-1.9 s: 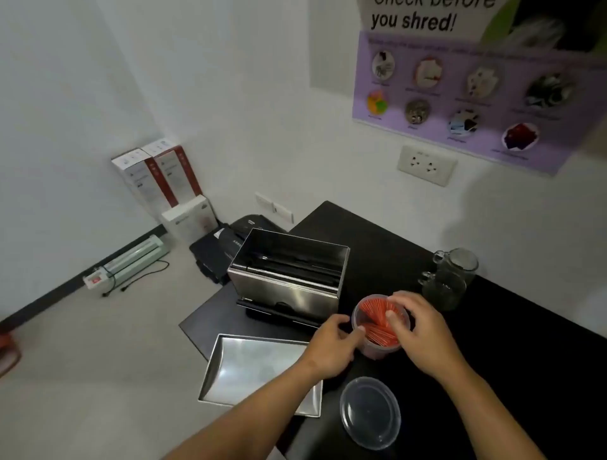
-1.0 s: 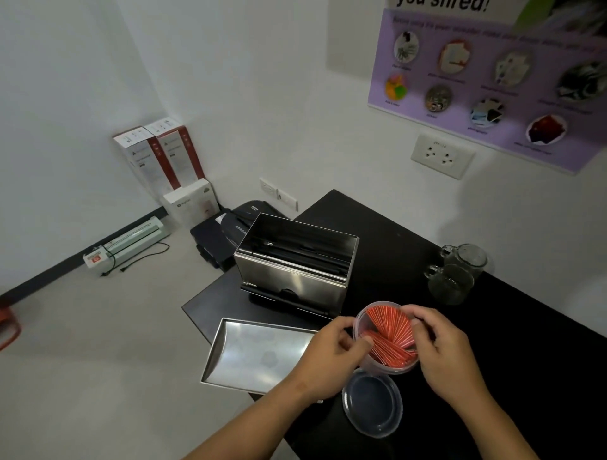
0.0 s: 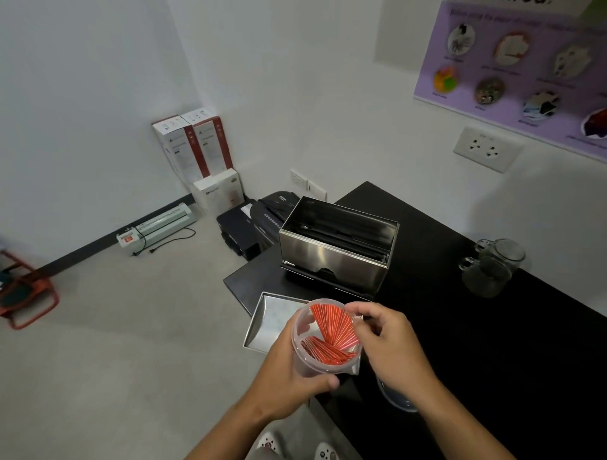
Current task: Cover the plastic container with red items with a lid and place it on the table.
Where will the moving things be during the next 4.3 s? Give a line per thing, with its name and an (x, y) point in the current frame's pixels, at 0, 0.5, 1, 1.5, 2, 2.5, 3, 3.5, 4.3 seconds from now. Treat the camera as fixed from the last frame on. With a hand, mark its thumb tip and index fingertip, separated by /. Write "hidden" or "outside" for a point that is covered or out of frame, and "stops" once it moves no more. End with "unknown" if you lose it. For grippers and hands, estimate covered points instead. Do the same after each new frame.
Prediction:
clear plastic container with red sticks: (326, 339) (337, 335) (328, 334) (323, 326) (316, 309) (307, 299) (309, 294) (312, 290) (315, 324)
round clear plastic lid: (396, 396) (396, 396) (393, 376) (386, 332) (378, 267) (333, 257) (329, 263) (341, 268) (340, 320)
left hand: (345, 368)/(319, 303) (348, 365)/(331, 309) (340, 359)/(326, 313) (330, 349)/(313, 308) (320, 326)/(308, 286) (310, 289)/(311, 257) (294, 267)/(316, 255) (276, 247)/(310, 262) (298, 287)/(316, 299)
right hand: (354, 318)/(342, 309) (368, 311)/(357, 305) (374, 407)/(389, 339) (368, 363)/(379, 297) (369, 285)/(380, 226) (320, 286)/(336, 252) (317, 286)/(320, 252) (321, 287)/(323, 234) (321, 350)/(320, 273)

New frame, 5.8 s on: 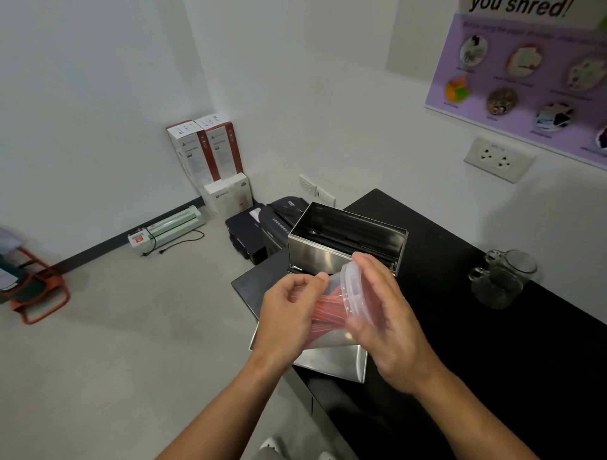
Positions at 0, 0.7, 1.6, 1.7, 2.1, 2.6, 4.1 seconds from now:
clear plastic container with red sticks: (332, 311) (335, 310) (331, 314) (327, 316) (320, 326) (338, 312) (431, 346)
round clear plastic lid: (360, 300) (362, 303) (354, 307) (350, 308) (338, 316) (346, 304) (437, 338)
left hand: (325, 272)/(328, 283) (322, 269)/(330, 290) (313, 285)/(318, 290) (309, 287)/(315, 293) (299, 296)/(313, 313) (303, 290)/(318, 295) (405, 331)/(404, 329)
right hand: (342, 312)/(353, 254) (340, 316)/(341, 260) (333, 321)/(344, 260) (329, 319)/(339, 262) (327, 309)/(325, 270) (367, 288)/(355, 288) (454, 329)/(455, 324)

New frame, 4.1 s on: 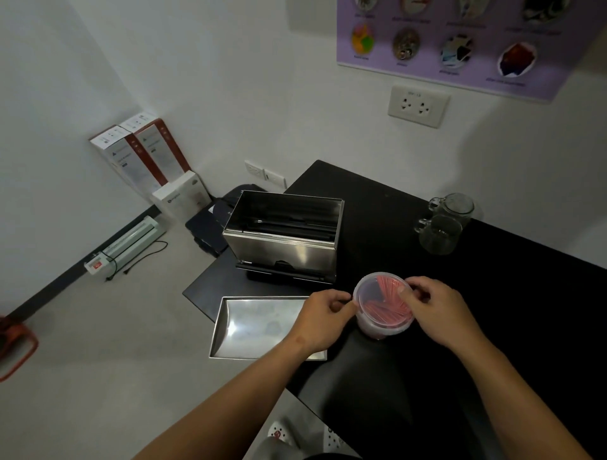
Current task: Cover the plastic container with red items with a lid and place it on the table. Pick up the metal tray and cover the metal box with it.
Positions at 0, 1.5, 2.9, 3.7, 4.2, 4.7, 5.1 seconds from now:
shiny metal tray cover: (263, 327) (246, 324) (204, 193) (252, 183) (261, 194) (267, 191) (271, 189)
left hand: (354, 301)/(355, 299) (202, 329)/(206, 312) (190, 190)/(195, 194) (225, 192)/(224, 211) (236, 199)/(233, 219) (239, 197)/(240, 214) (245, 192)/(248, 199)
right hand: (399, 287)/(402, 282) (280, 333)/(289, 306) (289, 198)/(285, 195) (323, 181)/(332, 176) (329, 197)/(337, 191) (338, 197)/(340, 189) (339, 200)/(345, 190)

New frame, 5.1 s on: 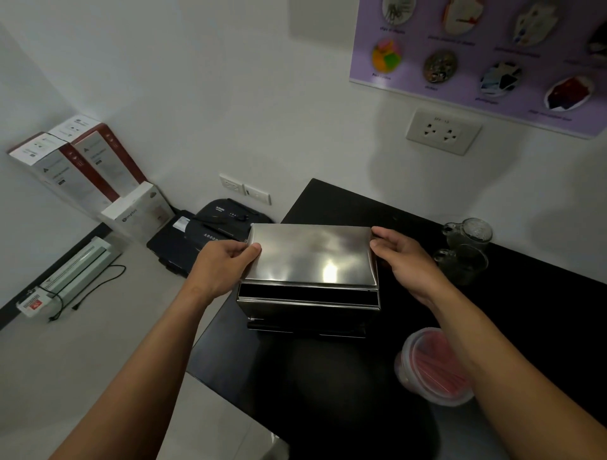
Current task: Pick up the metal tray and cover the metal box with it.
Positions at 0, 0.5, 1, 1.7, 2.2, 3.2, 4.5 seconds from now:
shiny metal tray cover: (310, 255) (310, 258) (310, 269) (310, 272) (312, 272) (303, 271) (312, 267)
left hand: (259, 243)/(261, 249) (257, 247)/(261, 256) (256, 255)/(258, 269) (286, 294)/(262, 295) (354, 286)/(305, 305) (231, 282)/(245, 282) (306, 264)/(303, 243)
right hand: (371, 245)/(371, 229) (367, 253)/(373, 233) (366, 266)/(372, 242) (366, 271)/(374, 245) (367, 276)/(366, 258) (289, 280)/(293, 247) (320, 268)/(330, 242)

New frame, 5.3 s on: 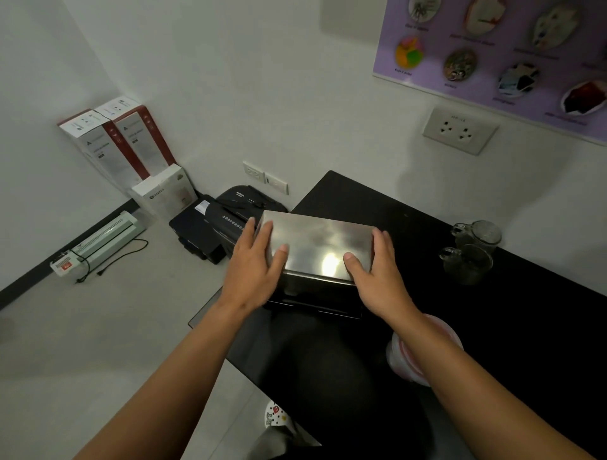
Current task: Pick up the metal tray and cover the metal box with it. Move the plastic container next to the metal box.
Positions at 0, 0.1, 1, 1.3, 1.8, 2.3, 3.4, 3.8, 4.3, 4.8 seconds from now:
clear plastic container with red sticks: (417, 354) (417, 354) (417, 354) (417, 354) (417, 354) (417, 354) (417, 354) (417, 354) (422, 350) (415, 324)
round clear plastic lid: (428, 349) (428, 349) (428, 349) (428, 349) (428, 349) (428, 349) (428, 349) (428, 349) (428, 347) (421, 321)
shiny metal tray cover: (315, 247) (316, 246) (342, 198) (354, 182) (366, 168) (366, 163) (361, 165) stops
stainless steel dispenser box: (315, 287) (315, 286) (333, 232) (344, 213) (353, 199) stops
left hand: (284, 245)/(269, 221) (278, 247)/(260, 221) (307, 196)/(300, 175) (320, 175)/(314, 157) (328, 158)/(324, 144) (331, 154)/(328, 139) (309, 211)/(302, 195) (342, 305)/(348, 291) (409, 368)/(407, 331) (408, 337)/(415, 304)
right hand: (347, 254)/(373, 226) (345, 257)/(377, 228) (354, 217)/(401, 197) (364, 195)/(408, 182) (373, 179)/(417, 172) (374, 176)/(418, 171) (425, 215)/(429, 199) (434, 311)/(431, 281) (437, 387)/(435, 335) (429, 354)/(428, 309)

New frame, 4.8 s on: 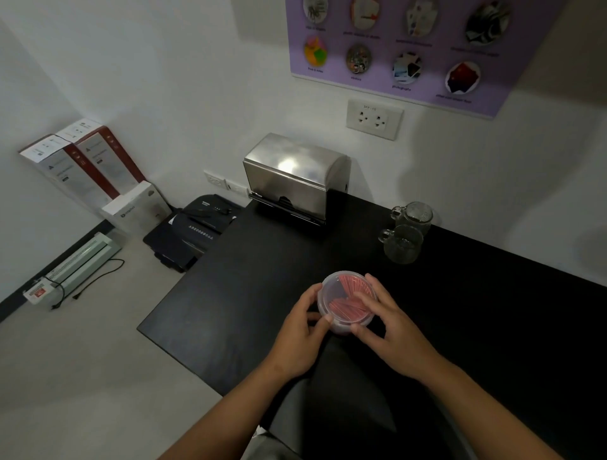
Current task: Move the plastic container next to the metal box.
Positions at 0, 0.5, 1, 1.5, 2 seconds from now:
clear plastic container with red sticks: (346, 303) (343, 264) (356, 220) (363, 204) (363, 204)
round clear plastic lid: (347, 298) (345, 257) (357, 211) (365, 195) (365, 194)
left hand: (332, 313)/(331, 281) (326, 271)/(323, 246) (341, 223)/(337, 205) (347, 205)/(348, 194) (352, 200)/(355, 190)
right hand: (351, 327)/(354, 287) (353, 274)/(354, 250) (363, 226)/(363, 205) (369, 211)/(367, 195) (371, 208)/(370, 194)

